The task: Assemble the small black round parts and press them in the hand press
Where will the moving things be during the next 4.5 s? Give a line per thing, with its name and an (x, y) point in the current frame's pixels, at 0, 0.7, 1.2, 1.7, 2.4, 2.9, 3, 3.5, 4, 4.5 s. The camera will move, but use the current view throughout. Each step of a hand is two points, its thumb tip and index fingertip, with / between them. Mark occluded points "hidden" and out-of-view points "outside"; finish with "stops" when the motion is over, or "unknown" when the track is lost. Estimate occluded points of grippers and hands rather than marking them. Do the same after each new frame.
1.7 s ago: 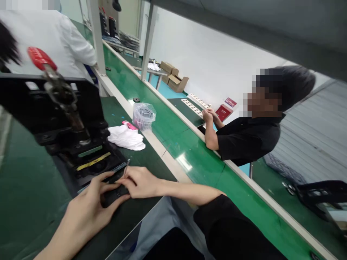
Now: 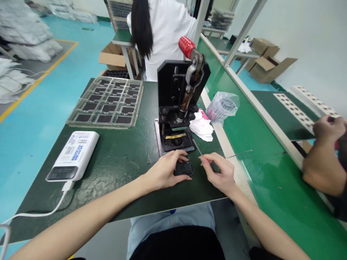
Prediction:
small black round part: (185, 168) (185, 172) (186, 173) (184, 172) (183, 171) (184, 172) (185, 166) (172, 144) stops
thin metal pick tool: (198, 151) (206, 162) (207, 163) (198, 160) (195, 162) (226, 157) (227, 161) (213, 172) (211, 172) (209, 174)
left hand: (211, 180)/(207, 156) (212, 182)/(209, 158) (211, 181)/(210, 157) (211, 180)/(210, 157) (210, 179)/(207, 157) (211, 180)/(209, 157) (209, 172)/(206, 152) (198, 147)/(190, 135) stops
right hand: (223, 159)/(220, 162) (217, 164)/(214, 166) (217, 163)/(213, 166) (211, 164)/(212, 169) (210, 163)/(210, 170) (225, 154)/(222, 153) (225, 154)/(221, 153) (222, 155)/(214, 154) (219, 156)/(212, 154) (218, 157)/(211, 156)

